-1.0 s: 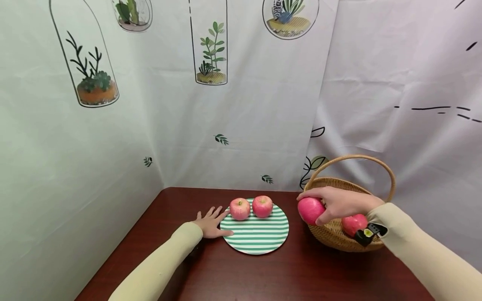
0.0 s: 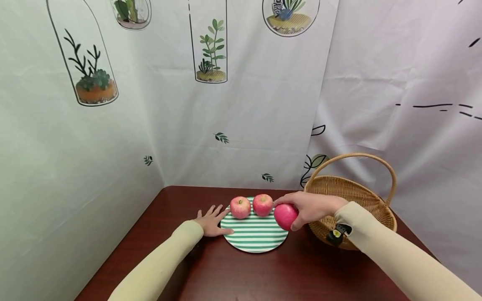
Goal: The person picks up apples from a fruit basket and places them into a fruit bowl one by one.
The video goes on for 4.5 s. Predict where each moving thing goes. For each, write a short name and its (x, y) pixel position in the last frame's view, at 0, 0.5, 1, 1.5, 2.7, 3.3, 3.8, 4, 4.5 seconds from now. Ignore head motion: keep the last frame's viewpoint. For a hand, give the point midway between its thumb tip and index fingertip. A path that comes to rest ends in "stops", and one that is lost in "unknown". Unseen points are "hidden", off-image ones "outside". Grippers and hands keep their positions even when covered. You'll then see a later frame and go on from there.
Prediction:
red apple: (286, 217) (276, 219) (268, 221) (260, 222) (249, 228) (246, 228) stops
right hand: (280, 221) (270, 224) (260, 228) (252, 229) (240, 234) (238, 233) (235, 235) stops

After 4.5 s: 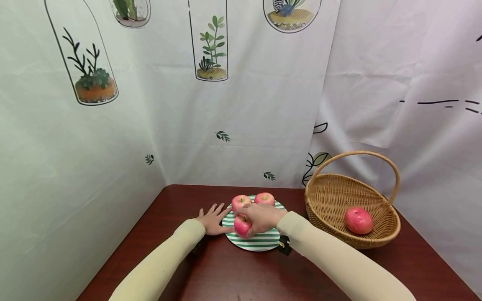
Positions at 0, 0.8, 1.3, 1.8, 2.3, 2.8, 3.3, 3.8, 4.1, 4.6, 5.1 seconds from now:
right hand: (236, 230) (235, 229) (236, 229) (241, 228) (253, 224) (268, 221) (283, 218) (298, 217) (304, 216) (313, 212) (317, 212)

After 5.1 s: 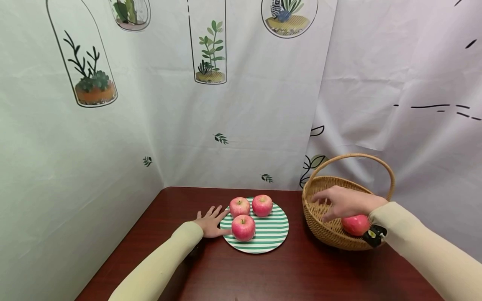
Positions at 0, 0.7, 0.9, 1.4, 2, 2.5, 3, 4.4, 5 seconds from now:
red apple: (355, 223) (355, 223) (355, 223) (355, 223) (355, 223) (355, 223) (353, 221) (349, 219) (346, 216)
right hand: (315, 213) (325, 214) (327, 215) (333, 215) (338, 215) (346, 218) (347, 219) (342, 220) (340, 219)

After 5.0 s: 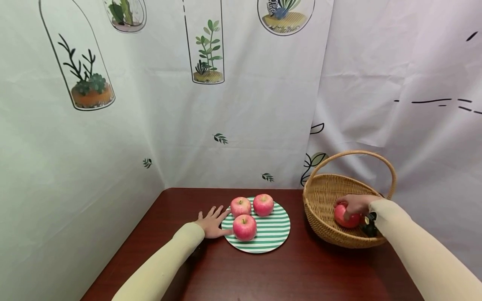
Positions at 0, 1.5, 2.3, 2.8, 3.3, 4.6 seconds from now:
red apple: (347, 215) (347, 207) (346, 201) (346, 197) (346, 197) (337, 197)
right hand: (342, 217) (339, 207) (338, 201) (337, 197) (337, 197) (328, 199)

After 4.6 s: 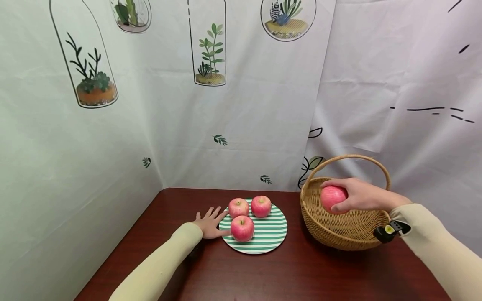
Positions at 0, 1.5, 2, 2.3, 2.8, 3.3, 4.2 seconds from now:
red apple: (334, 199) (307, 207) (301, 210) (298, 211) (290, 213) (285, 215) (277, 221)
right hand: (326, 202) (298, 211) (292, 213) (288, 215) (280, 216) (275, 218) (271, 222)

